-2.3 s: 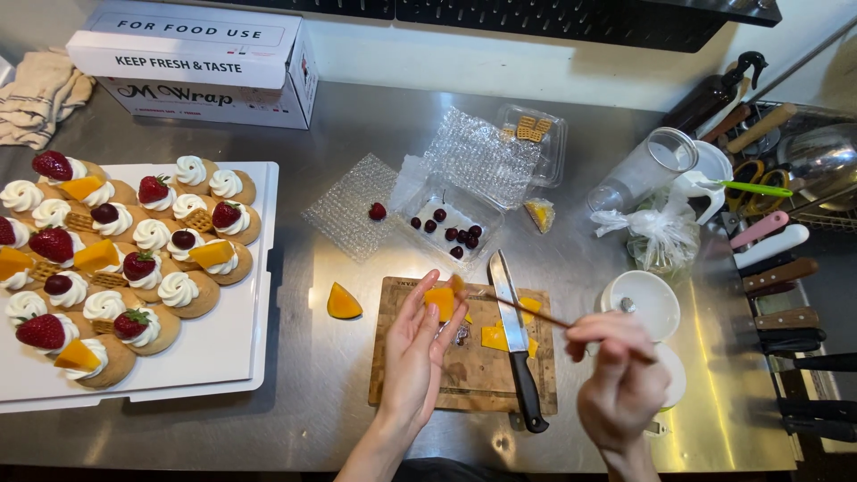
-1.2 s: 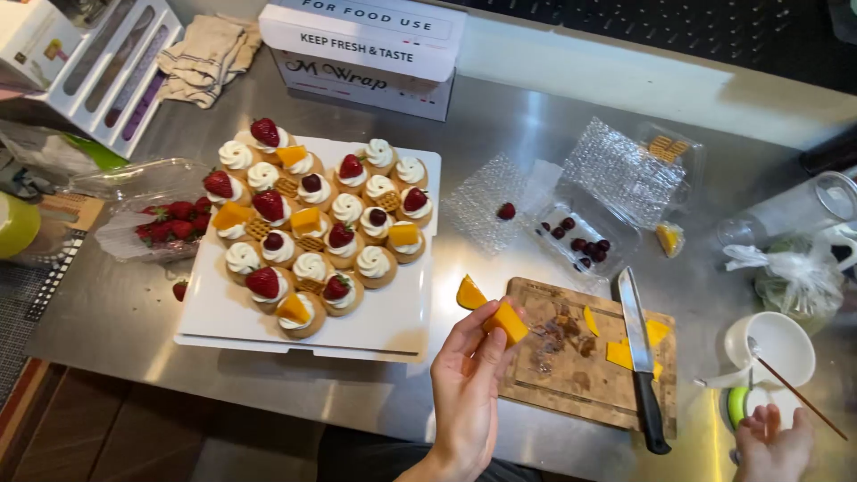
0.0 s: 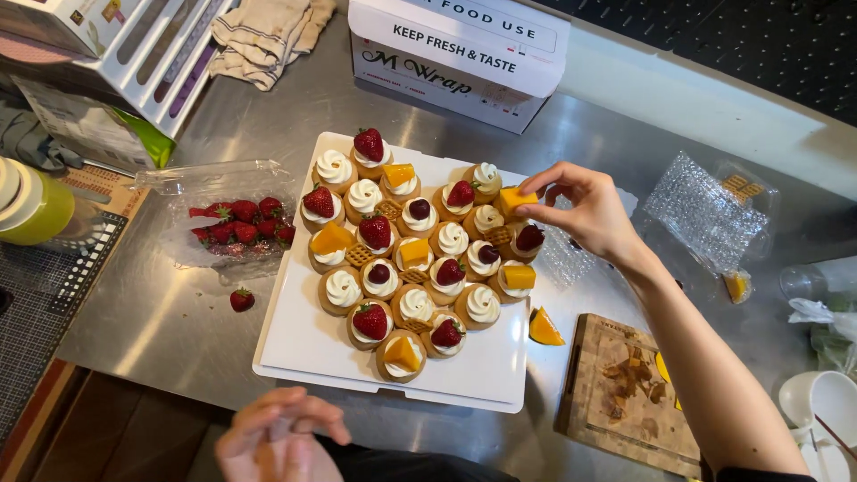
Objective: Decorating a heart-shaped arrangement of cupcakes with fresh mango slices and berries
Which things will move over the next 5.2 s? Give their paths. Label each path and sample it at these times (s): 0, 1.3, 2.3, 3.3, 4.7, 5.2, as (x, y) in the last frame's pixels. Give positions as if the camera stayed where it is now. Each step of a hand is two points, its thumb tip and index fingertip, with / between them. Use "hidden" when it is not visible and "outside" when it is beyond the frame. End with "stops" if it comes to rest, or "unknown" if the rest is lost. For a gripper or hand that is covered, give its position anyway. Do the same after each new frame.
mango chunk: (517, 199) (595, 277) (488, 220) (494, 224) stops
left hand: (305, 442)/(278, 410) (250, 438)/(225, 412) (243, 372)/(219, 365) (201, 462)/(213, 419) outside (574, 379)/(562, 328)
right hand: (519, 211)/(525, 196) (600, 300)/(620, 285) (493, 227)/(495, 216) (856, 427)/(787, 366) outside (717, 476)/(745, 472)

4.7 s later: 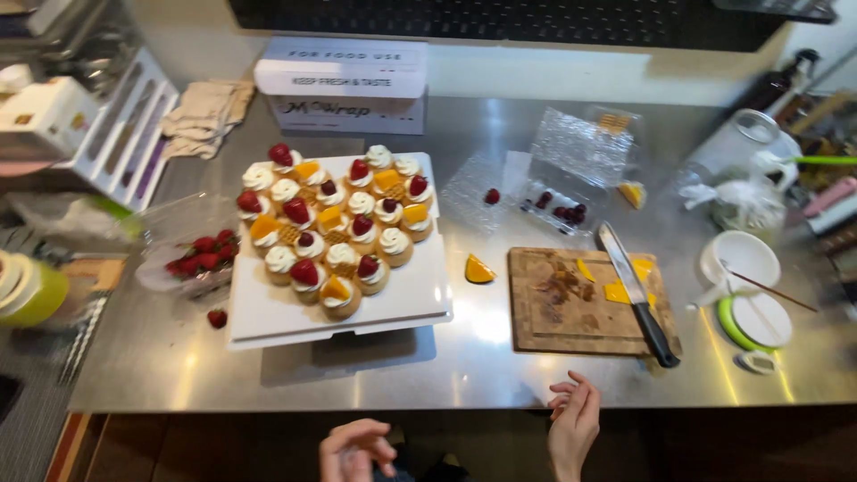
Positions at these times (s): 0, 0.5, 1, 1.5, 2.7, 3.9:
black-handled kitchen knife: (635, 292) (638, 286) (669, 274) (628, 294) (598, 320) (649, 274)
mango wedge: (478, 270) (478, 270) (547, 288) (556, 303) (546, 311) (600, 261)
left hand: (359, 456)/(378, 428) (504, 293)/(479, 254) (578, 284)/(540, 268) (581, 326)/(571, 272) (572, 320)/(547, 287) (595, 233)/(612, 238)
right hand: (586, 387)/(570, 376) (650, 336)/(670, 324) (678, 317)/(676, 330) (649, 332)/(638, 338) (624, 358)/(630, 369) (681, 298)/(665, 260)

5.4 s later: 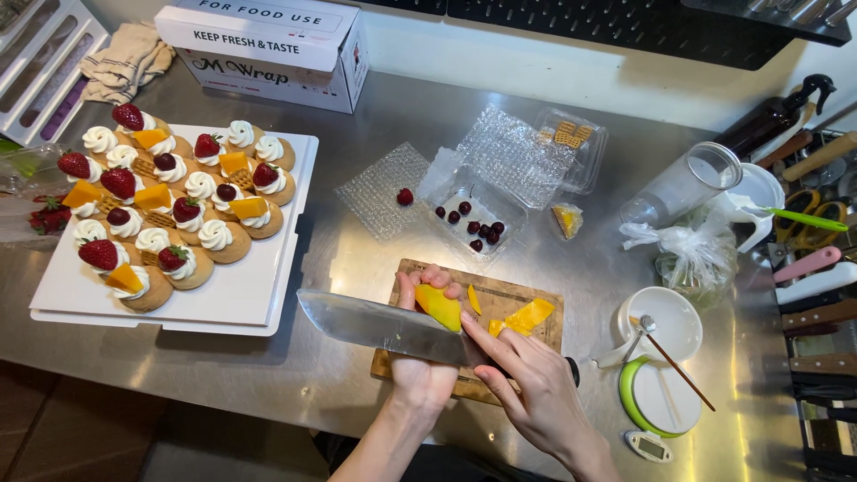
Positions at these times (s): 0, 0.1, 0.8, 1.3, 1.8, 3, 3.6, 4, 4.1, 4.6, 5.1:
black-handled kitchen knife: (431, 340) (430, 340) (427, 336) (419, 345) (419, 343) (441, 322) (503, 326) (507, 340) (507, 342) (528, 350) (535, 353)
mango wedge: (438, 305) (437, 305) (437, 305) (432, 315) (432, 316) hidden (408, 324) stops
strip of mango peel: hidden hidden (450, 324) (444, 338) (448, 342) (456, 345) (519, 317) stops
left hand: (400, 275)/(424, 282) (400, 276)/(424, 281) (405, 268)/(423, 286) (365, 256)/(418, 302) (342, 268)/(420, 308) (437, 317)/(471, 287) (425, 329)/(420, 300) (436, 345)/(429, 322) (450, 357)/(440, 331) (490, 341)/(492, 318) (501, 355)/(496, 333)
right hand: (478, 367)/(468, 318) (478, 368)/(468, 318) (488, 362)/(471, 311) (483, 366)/(464, 315) (488, 362)/(464, 310) (516, 351)/(493, 305) (520, 334)/(500, 340) (523, 324)/(489, 355) (523, 327)/(508, 378) (527, 351)/(528, 368) (558, 321)/(549, 389)

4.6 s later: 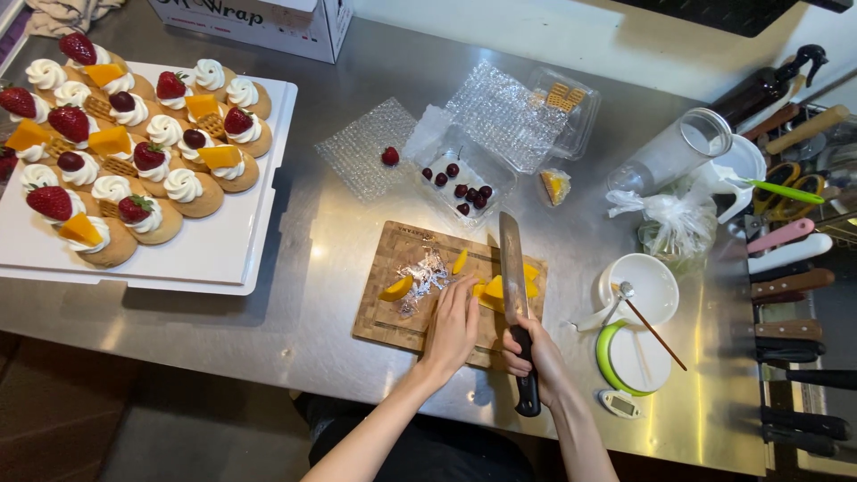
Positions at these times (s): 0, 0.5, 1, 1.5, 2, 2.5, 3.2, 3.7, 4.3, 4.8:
thin wooden-handled glaze brush: (652, 331) (652, 331) (652, 331) (652, 331) (652, 331) (652, 331) (673, 299) (746, 289) (728, 256) (741, 256)
black-handled kitchen knife: (517, 311) (523, 309) (455, 319) (437, 337) (452, 350) (452, 280) stops
mango wedge: (396, 288) (396, 288) (399, 287) (405, 284) (394, 287) (393, 306) (423, 306) (529, 304) (536, 303) (515, 291)
left hand: (478, 303)/(481, 281) (488, 317)/(484, 296) (403, 303)/(392, 282) (396, 303)/(395, 284) (396, 297)/(396, 276) (395, 317)/(394, 297) (424, 318)/(422, 301) (532, 324)/(529, 292) (542, 325)/(548, 288) (522, 314)/(521, 270)
right hand: (515, 314)/(515, 330) (547, 283)/(536, 349) (465, 366)/(475, 339) (445, 383)/(461, 352) (470, 406)/(483, 368) (464, 320)/(477, 292) (694, 299)/(678, 298) (852, 292)/(795, 299) (792, 234)/(742, 254) (813, 260)/(774, 264)

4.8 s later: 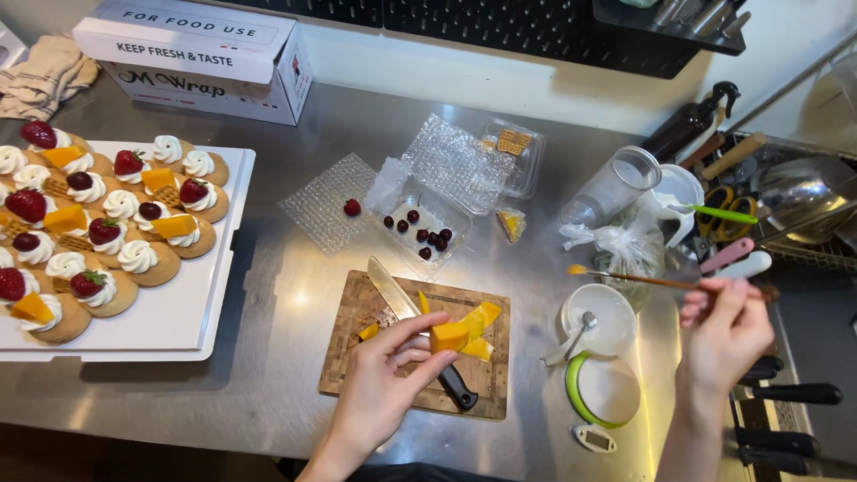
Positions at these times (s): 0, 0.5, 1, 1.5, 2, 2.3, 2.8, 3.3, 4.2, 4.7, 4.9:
thin wooden-handled glaze brush: (666, 283) hidden hidden hidden hidden hidden hidden (610, 328) (622, 312) (673, 334) (587, 322)
mango wedge: (449, 336) (329, 369) (115, 243) outside (6, 158) (16, 160) stops
small mango chunk: (368, 331) (368, 331) (368, 331) (368, 331) (368, 331) (368, 331) (368, 331) (368, 331) (385, 340) (381, 330) (397, 331)
left hand: (453, 360)/(451, 316) (310, 398)/(312, 316) outside outside outside outside outside (339, 357)/(344, 337) (391, 344)/(383, 337) (390, 333)/(380, 315) (414, 339)/(408, 323)

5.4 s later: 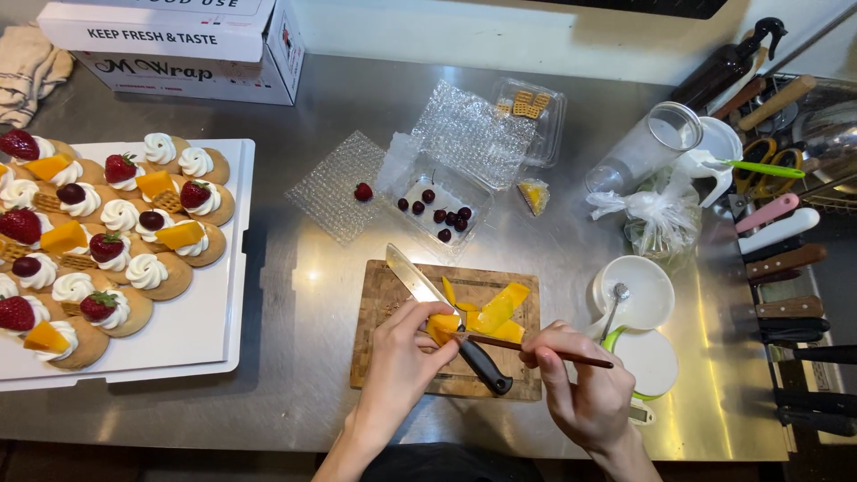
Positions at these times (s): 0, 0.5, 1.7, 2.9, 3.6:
thin wooden-handled glaze brush: (529, 348) (560, 316) (645, 313) hidden hidden
small mango chunk: (443, 327) (448, 333) (323, 352) (124, 126) (142, 136)
left hand: (459, 342)/(456, 310) (469, 350)/(457, 310) (328, 372)/(325, 323) outside outside
right hand: (546, 352)/(539, 348) (594, 297)/(578, 310) (615, 313)/(606, 314) (118, 133)/(120, 119) (138, 141)/(135, 129)

